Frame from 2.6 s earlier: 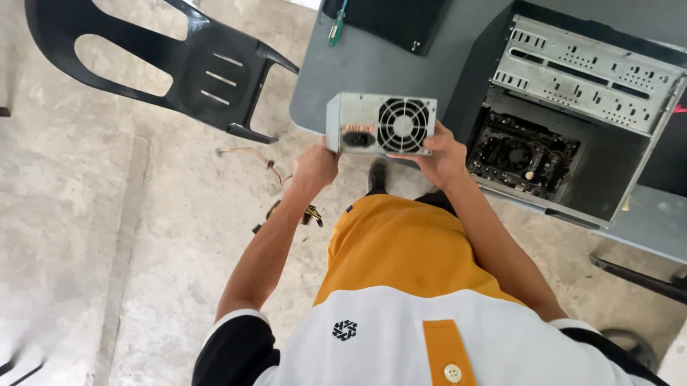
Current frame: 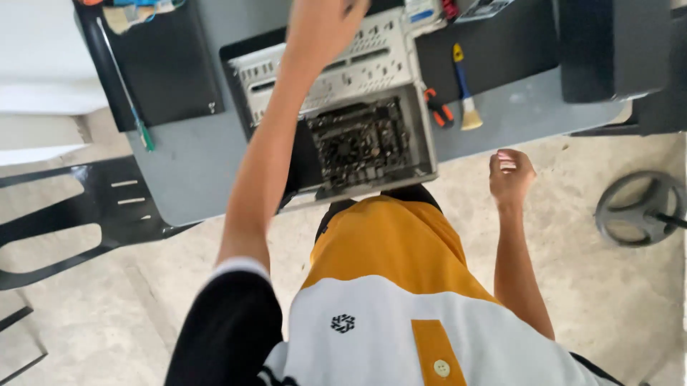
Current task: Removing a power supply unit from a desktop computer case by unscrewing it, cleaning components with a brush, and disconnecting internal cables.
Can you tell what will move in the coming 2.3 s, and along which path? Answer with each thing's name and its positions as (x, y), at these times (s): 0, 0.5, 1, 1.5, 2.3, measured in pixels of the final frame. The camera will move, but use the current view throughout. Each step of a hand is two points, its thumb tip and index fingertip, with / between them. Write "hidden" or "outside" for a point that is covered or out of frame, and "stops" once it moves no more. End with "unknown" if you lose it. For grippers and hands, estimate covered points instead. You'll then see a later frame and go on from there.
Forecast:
green RAM stick: (342, 117) (342, 117) (338, 127) (335, 121) (450, 102)
left hand: (335, 25)/(343, 20) (302, 172)/(306, 165) (309, 144)/(312, 141) (305, 146)/(308, 142) (335, 161)/(337, 151)
right hand: (494, 151)/(500, 146) (458, 93)/(453, 80) (367, 131)/(365, 126) (366, 122)/(363, 113) (461, 124)/(461, 113)

